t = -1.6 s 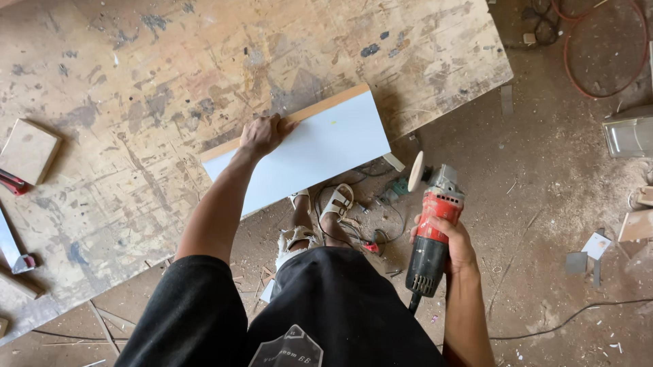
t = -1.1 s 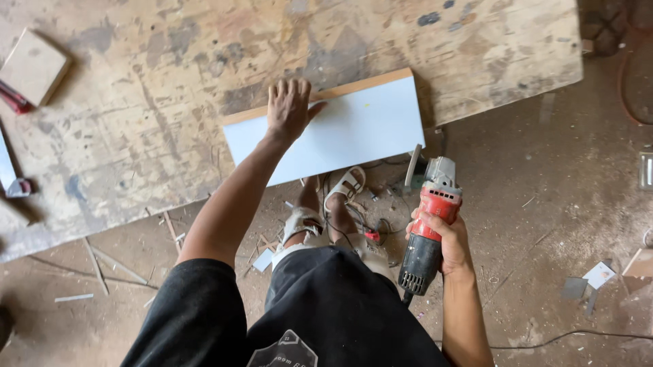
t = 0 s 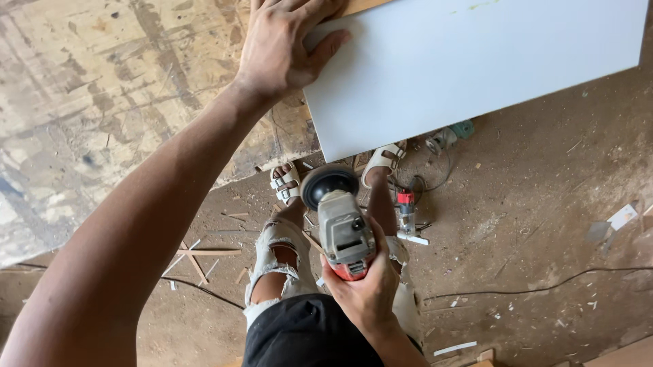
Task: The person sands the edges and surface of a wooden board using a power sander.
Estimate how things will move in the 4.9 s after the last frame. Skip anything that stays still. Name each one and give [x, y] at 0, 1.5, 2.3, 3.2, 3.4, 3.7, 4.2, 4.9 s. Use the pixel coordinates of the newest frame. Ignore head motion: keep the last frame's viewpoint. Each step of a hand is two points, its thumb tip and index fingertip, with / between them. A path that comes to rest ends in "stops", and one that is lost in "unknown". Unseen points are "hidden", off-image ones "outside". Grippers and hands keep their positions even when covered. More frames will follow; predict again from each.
white laminated board with wood edge: [474, 49] [401, 67] [465, 50] [472, 58] [458, 66] [419, 67] [441, 70] [459, 58]
red and black power sander: [345, 234] [539, 165] [383, 228] [410, 205] [446, 196] [510, 175] [609, 166] [327, 230]
left hand: [345, 33]/[342, 6] [279, 53]/[292, 18] [336, 27]/outside [324, 35]/outside [312, 41]/[331, 7] [283, 49]/[302, 14] [290, 48]/[309, 17] [329, 20]/outside
right hand: [324, 258]/[376, 223] [509, 188]/[573, 159] [362, 257]/[411, 210] [387, 232]/[441, 194] [423, 223]/[479, 185] [482, 203]/[543, 169] [566, 180]/[647, 166] [322, 263]/[360, 216]

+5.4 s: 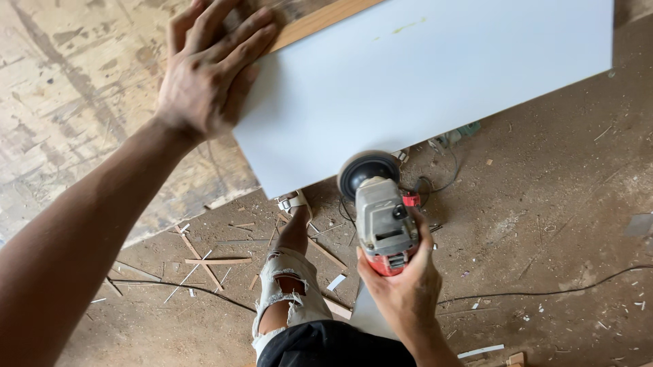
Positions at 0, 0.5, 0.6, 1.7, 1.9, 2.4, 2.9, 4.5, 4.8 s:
white laminated board with wood edge: [423, 73] [373, 88] [358, 91] [390, 84] [401, 90] [417, 81] [353, 98] hidden [388, 97]
red and black power sander: [385, 224] [502, 189] [541, 178] [300, 255] [329, 244] [434, 214] [598, 171] [295, 258] [327, 242]
left hand: [260, 64]/[276, 28] [219, 89]/[231, 52] [209, 90]/[226, 56] [258, 52]/[264, 53] [258, 57]/[270, 31] [236, 78]/[258, 39] [199, 91]/[216, 59] unknown
right hand: [358, 256]/[414, 213] [469, 221]/[543, 182] [500, 211]/[579, 172] [291, 289]/[330, 243] [309, 275]/[363, 232] [406, 246]/[470, 204] [540, 199]/[639, 161] [286, 289]/[327, 243] [312, 279]/[359, 230]

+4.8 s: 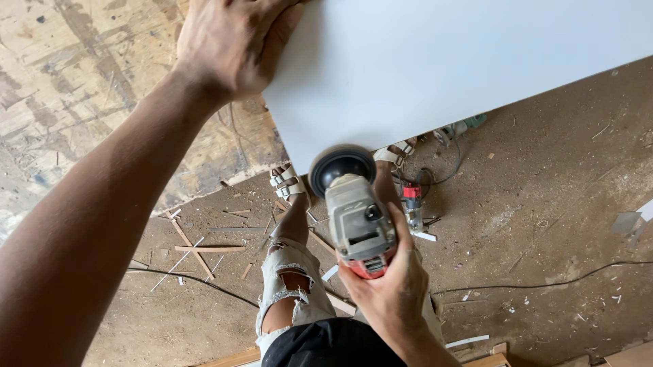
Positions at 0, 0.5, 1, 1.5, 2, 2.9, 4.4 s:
white laminated board with wood edge: [449, 59] [467, 58] [415, 74] [377, 75] [386, 70] [449, 41] [400, 38]
red and black power sander: [358, 222] [438, 205] [524, 183] outside [602, 160] [406, 208] outside
left hand: [294, 6]/[292, 11] [290, 22]/outside [248, 41]/[264, 5] [226, 52]/[240, 17] [232, 46]/[249, 11] [296, 2]/[290, 15] [366, 137]/[353, 88]
right hand: [339, 261]/[396, 210] [410, 240]/[475, 192] [493, 215]/[563, 173] [596, 185]/outside [553, 190]/[645, 147] [376, 245]/[441, 193] outside

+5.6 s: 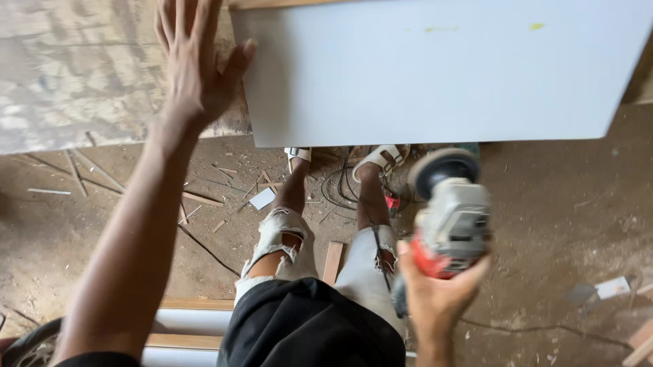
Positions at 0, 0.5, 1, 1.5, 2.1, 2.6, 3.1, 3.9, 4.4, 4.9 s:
white laminated board with wood edge: [434, 63] [425, 77] [417, 90] [426, 82] [410, 76] [422, 85] [433, 84] [396, 78] [414, 76] [438, 71]
red and black power sander: [445, 231] [312, 225] [338, 218] [431, 217] [283, 214] [305, 213] [373, 211] [470, 214] [510, 216] [375, 209]
right hand: [404, 246]/[476, 235] [287, 242]/[348, 226] [306, 239]/[370, 216] [381, 230]/[462, 222] [265, 238]/[317, 214] [282, 232]/[340, 213] [340, 231]/[408, 215] [429, 229]/[511, 217] [460, 225]/[549, 220] [339, 230]/[407, 209]

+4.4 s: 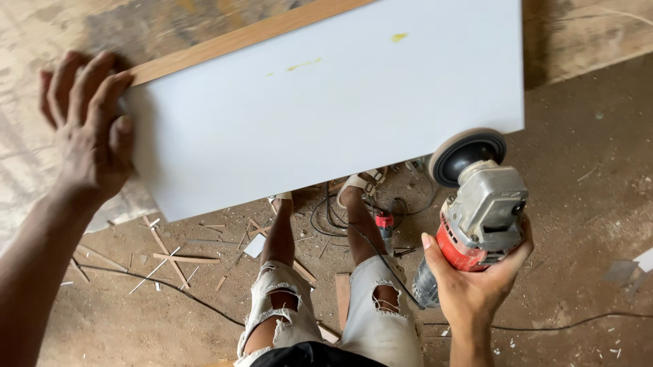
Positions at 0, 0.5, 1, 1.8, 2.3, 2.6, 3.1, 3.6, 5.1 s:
white laminated board with wood edge: [335, 100] [350, 90] [334, 94] [345, 97] [343, 100] [333, 100] [289, 104] [291, 95] outside
red and black power sander: [474, 219] [332, 244] [240, 264] [235, 262] [337, 242] [391, 228] [458, 214] [549, 256] outside
left hand: [122, 119]/[127, 76] [150, 101]/[147, 56] [154, 102]/[145, 53] [145, 104]/[148, 52] [130, 116]/[136, 61] [120, 117]/[127, 67] [103, 124]/[104, 76] [260, 187]/[225, 123] outside
right hand: [427, 241]/[517, 215] [301, 275]/[363, 237] [232, 297]/[269, 257] [234, 297]/[265, 254] [308, 274]/[369, 236] [357, 259]/[428, 222] [420, 242]/[498, 208] [500, 262]/[587, 255] outside

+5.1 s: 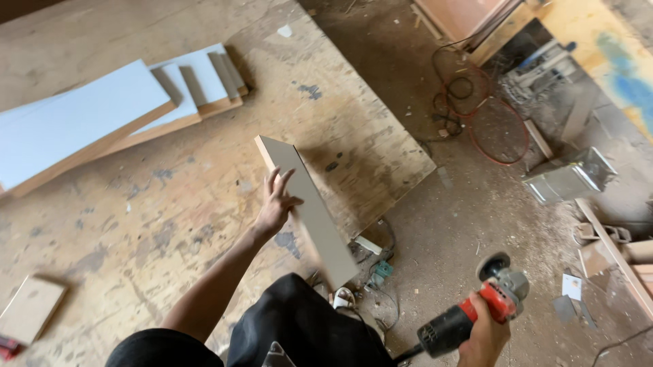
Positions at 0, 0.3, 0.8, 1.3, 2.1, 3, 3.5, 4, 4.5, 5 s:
white laminated board with wood edge: [308, 209] [295, 213] [293, 218] [296, 249] [315, 246] [297, 249] [311, 240] [304, 252] [304, 252] [297, 255]
red and black power sander: [480, 311] [481, 324] [457, 299] [419, 340] [341, 364] [317, 358] [303, 354] [270, 355] [296, 334] [330, 311]
left hand: [292, 199]/[302, 203] [267, 201]/[274, 205] [276, 222]/[276, 202] [278, 231]/[279, 224] [251, 274]/[229, 262] [246, 309]/[226, 262] [235, 277]/[222, 250] [226, 282]/[218, 262] [222, 286]/[212, 267] [217, 293]/[206, 273]
right hand: [472, 293]/[484, 295] [476, 308]/[489, 319] [450, 287]/[449, 285] [413, 344]/[407, 317] outside/[341, 353] unknown

